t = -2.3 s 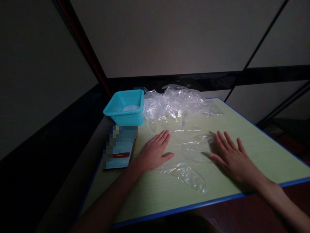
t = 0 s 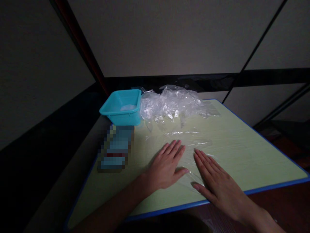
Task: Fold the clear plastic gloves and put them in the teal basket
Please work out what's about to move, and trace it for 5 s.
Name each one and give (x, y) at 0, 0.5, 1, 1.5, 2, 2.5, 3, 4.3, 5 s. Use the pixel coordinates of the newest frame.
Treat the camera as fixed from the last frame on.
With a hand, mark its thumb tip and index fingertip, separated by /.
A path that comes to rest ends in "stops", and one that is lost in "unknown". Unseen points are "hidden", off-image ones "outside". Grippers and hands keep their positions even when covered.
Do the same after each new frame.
clear plastic glove: (179, 154) (179, 155) (179, 156) (179, 156) (180, 157) (179, 157) (178, 156) (173, 132) (177, 129)
left hand: (188, 171)/(185, 148) (171, 167)/(170, 144) unknown

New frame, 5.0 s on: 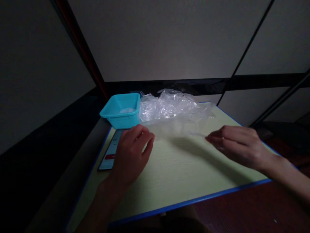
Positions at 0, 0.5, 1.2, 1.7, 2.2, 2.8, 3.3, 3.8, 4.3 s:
clear plastic glove: (175, 128) (180, 151) (179, 152) (179, 153) (180, 155) (180, 156) (181, 156) (178, 156) (179, 154)
left hand: (153, 137)/(155, 141) (154, 159)/(157, 164) (190, 171)/(192, 158) (205, 170)/(197, 152) (163, 165)/(158, 150) (163, 175)/(172, 160) (167, 185)/(181, 172) (171, 185)/(185, 174) (172, 188)/(183, 178)
right hand: (215, 143)/(205, 145) (216, 189)/(205, 190) (204, 177)/(201, 150) (207, 184)/(204, 155) unknown

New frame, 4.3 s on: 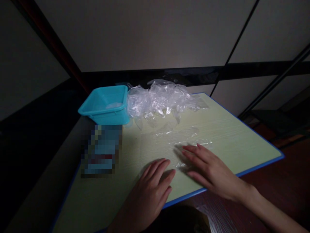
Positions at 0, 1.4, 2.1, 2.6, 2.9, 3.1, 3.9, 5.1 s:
clear plastic glove: (172, 150) (171, 149) (171, 148) (172, 150) (172, 151) (172, 151) (173, 151) (168, 155)
left hand: (166, 186)/(177, 175) (164, 183)/(175, 172) (165, 179)/(173, 168) (212, 197)/(192, 159) (184, 202)/(174, 164) (162, 196)/(158, 166) (166, 167)/(167, 150) (151, 143)/(153, 132)
right hand: (190, 171)/(181, 152) (195, 173)/(188, 147) (197, 176)/(191, 142) (193, 180)/(186, 149) (193, 179)/(187, 148) (193, 178)/(187, 148) (173, 122)/(172, 123) (174, 131)/(171, 126)

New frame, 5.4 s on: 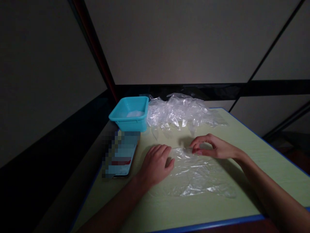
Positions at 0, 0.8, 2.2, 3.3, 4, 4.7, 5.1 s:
left hand: (171, 159)/(172, 153) (176, 163)/(177, 151) (168, 171)/(166, 151) (165, 171)/(158, 150) (166, 172)/(173, 155) (173, 182)/(181, 173) (178, 191)/(186, 184)
right hand: (196, 154)/(191, 150) (188, 185)/(177, 149) unknown

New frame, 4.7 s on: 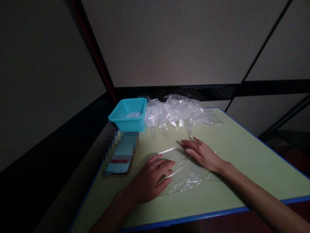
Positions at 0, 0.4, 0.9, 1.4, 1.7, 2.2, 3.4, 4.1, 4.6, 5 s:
clear plastic glove: (180, 170) (180, 172) (183, 177) (186, 176) (187, 176) (183, 174) (184, 176) stops
left hand: (170, 178)/(177, 170) (174, 186)/(181, 180) (181, 203)/(191, 185) (183, 203)/(196, 190) (182, 203)/(196, 189) (163, 160)/(169, 154) (173, 160)/(180, 158) (170, 152)/(173, 148) (173, 154)/(177, 152) (175, 156)/(178, 151)
right hand: (185, 151)/(178, 144) (180, 156)/(174, 145) (166, 168)/(156, 153) (170, 157)/(163, 149) (168, 163)/(160, 149) (180, 143)/(172, 138) (181, 142)/(172, 136) (178, 149)/(169, 137) (179, 146)/(170, 136) (180, 146)/(171, 135)

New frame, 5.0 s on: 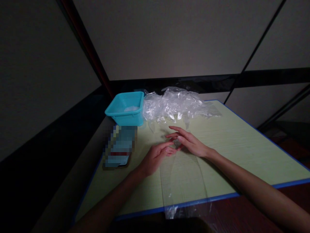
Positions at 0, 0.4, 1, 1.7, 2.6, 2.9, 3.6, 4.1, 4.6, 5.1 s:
clear plastic glove: (182, 167) (182, 168) (181, 169) (179, 168) (176, 138) (176, 138) (174, 139) (174, 139) (175, 141) (175, 142)
left hand: (172, 148)/(176, 143) (172, 148)/(177, 144) (169, 146)/(175, 142) (170, 146)/(174, 145) (170, 143)/(173, 147) (169, 139)/(172, 145) (167, 140)/(171, 143) (167, 141)/(170, 143) (165, 138)/(166, 141) (162, 150)/(156, 132)
right hand: (177, 138)/(168, 128) (176, 141)/(167, 129) (217, 223)/(191, 192) (204, 181)/(189, 180) (186, 123)/(182, 122) (190, 142)/(188, 128) (188, 143)/(188, 132) (190, 146)/(188, 133) (190, 150)/(186, 136) (191, 151)/(186, 137)

